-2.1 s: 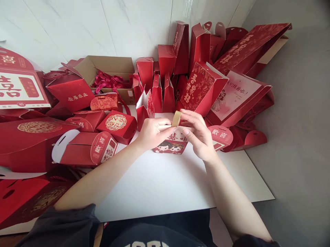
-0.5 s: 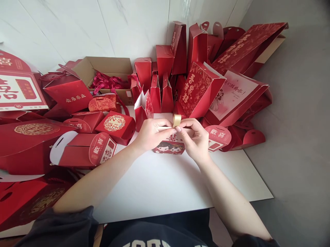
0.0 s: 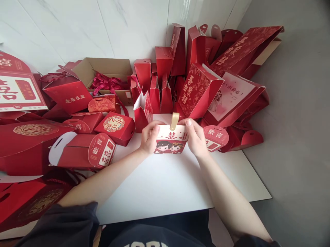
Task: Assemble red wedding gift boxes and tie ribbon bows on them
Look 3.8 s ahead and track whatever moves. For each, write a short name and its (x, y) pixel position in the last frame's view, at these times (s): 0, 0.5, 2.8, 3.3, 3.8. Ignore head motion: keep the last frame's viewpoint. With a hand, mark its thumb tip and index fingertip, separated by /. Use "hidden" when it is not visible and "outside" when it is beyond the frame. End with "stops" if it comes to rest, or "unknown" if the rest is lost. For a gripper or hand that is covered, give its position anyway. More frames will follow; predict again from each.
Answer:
cartoon couple gift box with gold loop: (171, 139) (169, 133) hidden hidden hidden
red double-happiness box with rounded flaps and cord: (15, 87) (15, 87) (15, 87) (3, 90) outside
left hand: (160, 123)/(165, 127) (156, 121)/(157, 113) unknown
right hand: (188, 120)/(180, 126) (188, 122)/(175, 129) (166, 144)/(166, 151) (164, 146)/(166, 152) (163, 145)/(165, 152)

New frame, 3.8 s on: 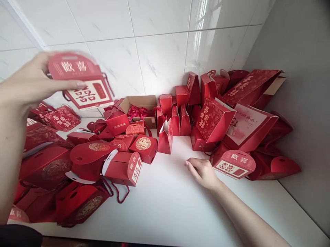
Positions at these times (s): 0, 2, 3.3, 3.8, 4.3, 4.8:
red double-happiness box with rounded flaps and cord: (82, 82) (182, 156) (186, 152) stops
crimson satin ribbon: hidden (138, 88) (203, 128) (202, 136) (203, 133) (208, 139)
left hand: (73, 67)/(83, 54) (182, 170)/(165, 145) (200, 125)/(197, 136) (199, 124)/(194, 134) (206, 126)/(193, 139) (209, 131)/(195, 143)
right hand: (187, 163)/(189, 170) (135, 67)/(134, 72) (207, 125)/(216, 137) (212, 120)/(202, 125) (206, 129)/(206, 143) (209, 134)/(211, 147)

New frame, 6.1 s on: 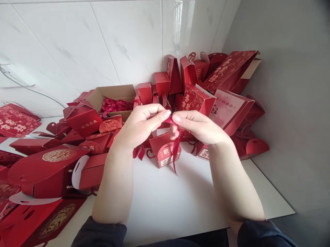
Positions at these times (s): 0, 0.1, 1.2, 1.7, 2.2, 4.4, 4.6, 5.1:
crimson satin ribbon: (173, 123) (174, 119) (227, 117) (218, 112) (211, 109) (182, 174) (183, 158) (190, 142)
right hand: (174, 118)/(175, 134) (177, 116)/(181, 130) (257, 88)/(258, 108) (244, 86)/(240, 105) (236, 87)/(234, 106) (166, 142)/(167, 131) (171, 136)/(169, 129) (184, 135)/(178, 127)

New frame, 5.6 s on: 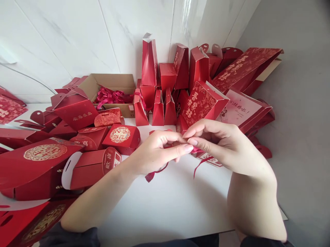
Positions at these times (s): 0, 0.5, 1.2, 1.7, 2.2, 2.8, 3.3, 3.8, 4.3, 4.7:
red double-happiness box with rounded flaps and cord: (165, 154) (165, 154) (165, 154) (165, 154) (165, 154) (169, 147) (168, 146) stops
crimson satin ribbon: (195, 150) (191, 146) (208, 153) (190, 149) (179, 171) (187, 158) (186, 163) (186, 163) stops
left hand: (195, 146)/(190, 156) (183, 135)/(179, 150) (175, 152)/(172, 172) (161, 145)/(162, 157) (176, 149)/(182, 159) (170, 148)/(168, 136) (168, 159)/(173, 146) (168, 157)/(166, 145) (168, 158)/(169, 143) (166, 155)/(164, 140)
right hand: (191, 142)/(187, 141) (211, 148)/(209, 151) (243, 146)/(241, 139) (225, 146)/(228, 150) (189, 134)/(176, 136) (184, 127)/(184, 131) (181, 130)/(179, 132) (179, 138)/(178, 139) (183, 136)/(182, 138) (182, 136)/(181, 138)

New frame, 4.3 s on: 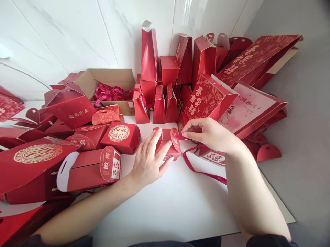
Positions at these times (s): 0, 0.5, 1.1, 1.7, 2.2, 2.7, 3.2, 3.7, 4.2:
crimson satin ribbon: (190, 165) (189, 166) (188, 166) (186, 169) (187, 172) (188, 173) (189, 177) (188, 185) (188, 185)
left hand: (169, 157)/(171, 142) (168, 155)/(165, 139) (160, 143)/(157, 137) (160, 142)/(162, 131) (164, 136)/(168, 135) (165, 132)/(166, 135) (157, 141)/(156, 124) (160, 143)/(159, 124) (164, 140)/(159, 123)
right hand: (185, 135)/(184, 137) (184, 135)/(183, 137) (175, 135)/(176, 135) (176, 132)/(168, 129) (178, 133)/(169, 131) (175, 128)/(165, 129) (169, 136)/(171, 142) (168, 135)/(169, 142) (166, 135)/(164, 141)

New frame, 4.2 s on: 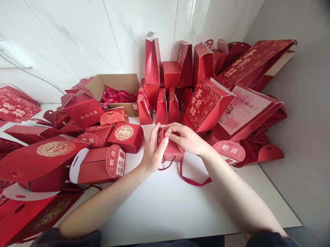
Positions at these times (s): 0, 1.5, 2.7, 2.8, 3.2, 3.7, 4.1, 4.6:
crimson satin ribbon: (188, 180) (187, 181) (186, 180) (185, 179) (181, 143) (167, 138) (165, 137) (156, 136)
left hand: (166, 138)/(161, 123) (166, 139)/(163, 124) (161, 133)/(164, 127) (156, 130)/(161, 123) (128, 98)/(148, 99) (110, 83)/(131, 67) (116, 80)/(121, 72) (73, 67)/(79, 61)
right hand: (167, 134)/(166, 140) (166, 134)/(166, 141) (165, 134)/(165, 140) (167, 131)/(166, 138) (182, 126)/(177, 129) (187, 142)/(187, 143) (186, 150)/(196, 151) (187, 129)/(203, 138)

